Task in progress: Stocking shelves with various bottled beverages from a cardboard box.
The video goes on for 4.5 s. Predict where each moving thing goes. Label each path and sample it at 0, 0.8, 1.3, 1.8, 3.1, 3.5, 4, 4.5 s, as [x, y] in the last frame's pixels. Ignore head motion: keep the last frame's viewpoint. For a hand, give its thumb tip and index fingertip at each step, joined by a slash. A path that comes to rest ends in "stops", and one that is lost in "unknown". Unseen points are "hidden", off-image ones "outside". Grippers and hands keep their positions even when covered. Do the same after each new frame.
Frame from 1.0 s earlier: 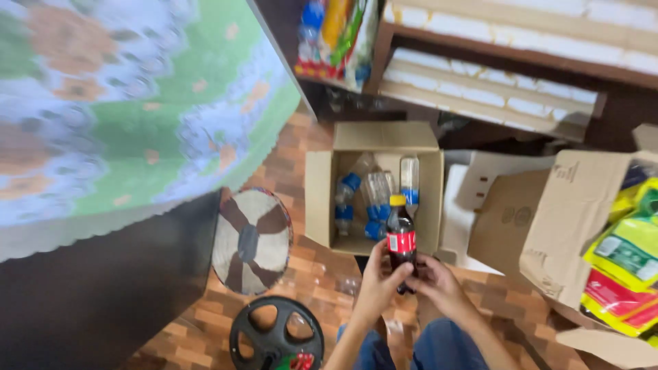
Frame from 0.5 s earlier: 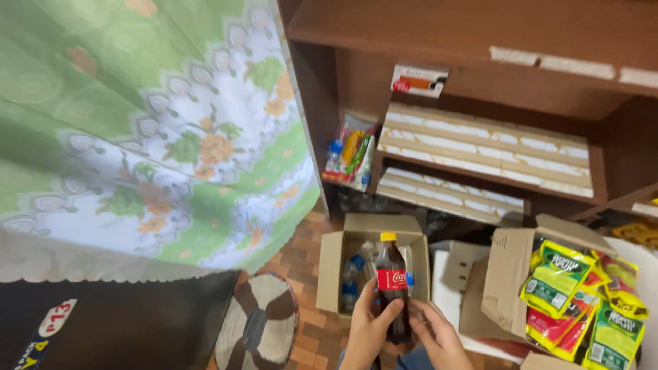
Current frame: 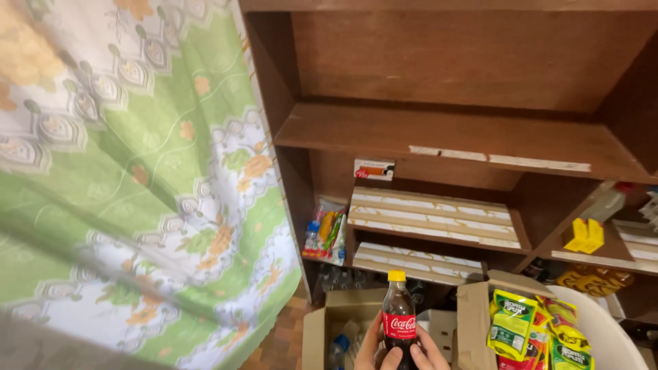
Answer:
Coca-Cola bottle with yellow cap: [399, 327] [502, 282] outside outside outside outside stops
left hand: [395, 350]/[380, 313] [497, 308]/[474, 248] [651, 215]/[617, 128] outside outside outside outside outside
right hand: [414, 343]/[410, 320] [496, 311]/[506, 258] [636, 222]/[647, 153] outside outside outside outside outside

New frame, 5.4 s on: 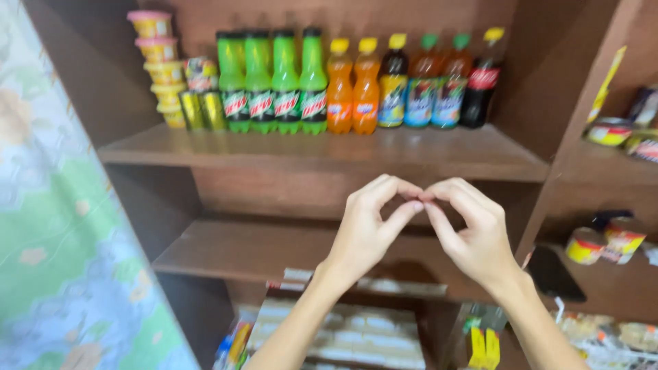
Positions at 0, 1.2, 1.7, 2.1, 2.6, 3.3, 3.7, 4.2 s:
left hand: [417, 205]/[416, 194] outside outside outside outside outside outside outside
right hand: [427, 206]/[427, 197] outside outside outside outside outside outside outside

